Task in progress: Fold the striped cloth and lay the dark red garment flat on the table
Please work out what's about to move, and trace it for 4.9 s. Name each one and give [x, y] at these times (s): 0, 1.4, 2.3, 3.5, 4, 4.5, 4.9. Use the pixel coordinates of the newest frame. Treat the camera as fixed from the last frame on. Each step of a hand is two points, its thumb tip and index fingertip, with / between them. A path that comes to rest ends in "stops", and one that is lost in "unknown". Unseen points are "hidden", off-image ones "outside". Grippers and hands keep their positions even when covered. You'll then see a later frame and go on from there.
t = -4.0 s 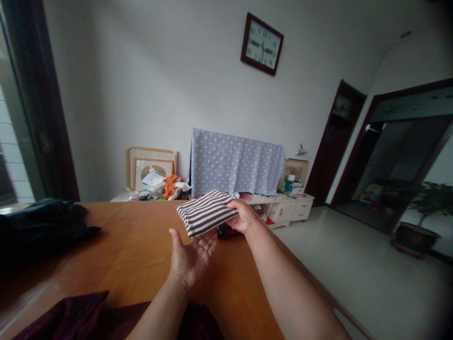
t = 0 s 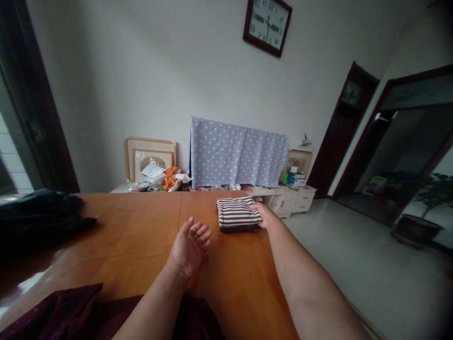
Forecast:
dark red garment: [110, 317] [110, 317] [110, 317] [110, 317] [110, 317] [110, 317] outside
left hand: [194, 222]/[202, 223] [195, 222]/[203, 225] [196, 222]/[204, 225] [193, 220]/[198, 226] [199, 229]/[202, 237] [192, 255]/[193, 266] outside
right hand: [250, 209]/[248, 204] [222, 209]/[221, 204] [218, 214]/[226, 205] [207, 246]/[213, 231] [194, 294]/[196, 268] unknown

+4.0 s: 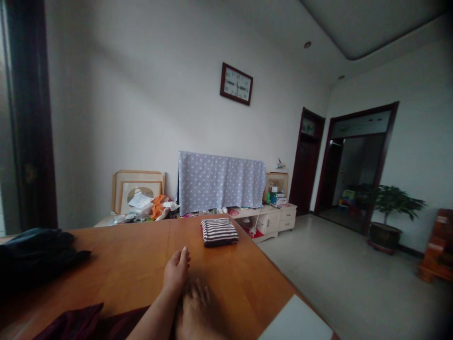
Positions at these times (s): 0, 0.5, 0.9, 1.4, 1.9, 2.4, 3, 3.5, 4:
dark red garment: [113, 326] [113, 326] outside outside outside outside outside outside outside
left hand: [188, 248]/[190, 255] [182, 265]/[183, 276] [97, 333]/[99, 336] outside unknown

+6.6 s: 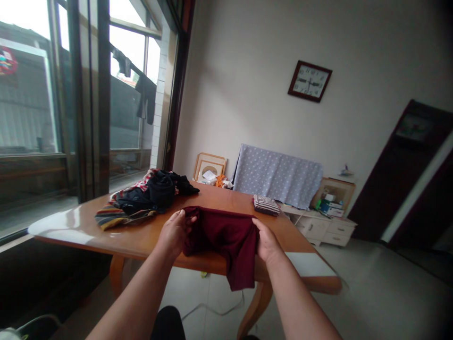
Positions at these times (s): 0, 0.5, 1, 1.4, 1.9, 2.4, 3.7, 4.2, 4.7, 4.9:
dark red garment: [225, 237] [227, 227] [220, 233] [218, 228] [227, 233] [213, 230] [217, 235] stops
left hand: [189, 211]/[189, 211] [232, 267]/[232, 232] [209, 209]/[216, 211] [212, 210]/[223, 215] [216, 218]/[218, 216] [206, 200]/[208, 194] [211, 197]/[220, 199] [205, 196]/[213, 195] [203, 199]/[206, 196] [208, 204]/[209, 198]
right hand: [251, 219]/[242, 218] [254, 206]/[244, 206] [248, 216]/[250, 218] [227, 228]/[229, 226] [255, 212]/[254, 212] [238, 231]/[241, 222] [246, 219]/[249, 209] [247, 221]/[241, 221] [255, 203]/[247, 200] [258, 198]/[249, 196]

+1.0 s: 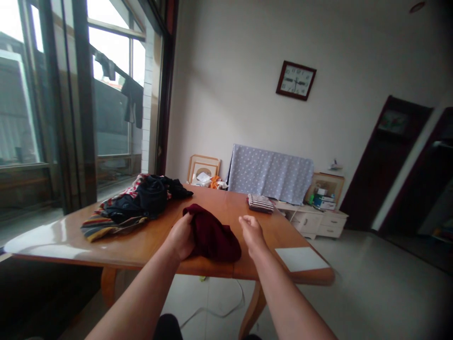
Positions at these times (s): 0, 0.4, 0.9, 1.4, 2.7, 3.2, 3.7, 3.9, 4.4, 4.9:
left hand: [200, 212]/[207, 214] [203, 214]/[215, 218] [207, 221]/[210, 219] [196, 204]/[198, 197] [202, 200]/[211, 202] [196, 199]/[204, 198] [194, 203]/[197, 200] [199, 207]/[200, 201] [209, 231]/[214, 229] unknown
right hand: [240, 217]/[242, 218] [219, 231]/[221, 228] [247, 212]/[246, 212] [231, 232]/[233, 223] [238, 220]/[241, 209] [240, 222]/[234, 222] [246, 203]/[238, 201] [249, 198]/[240, 197] [251, 190]/[241, 191] [243, 225]/[242, 226]

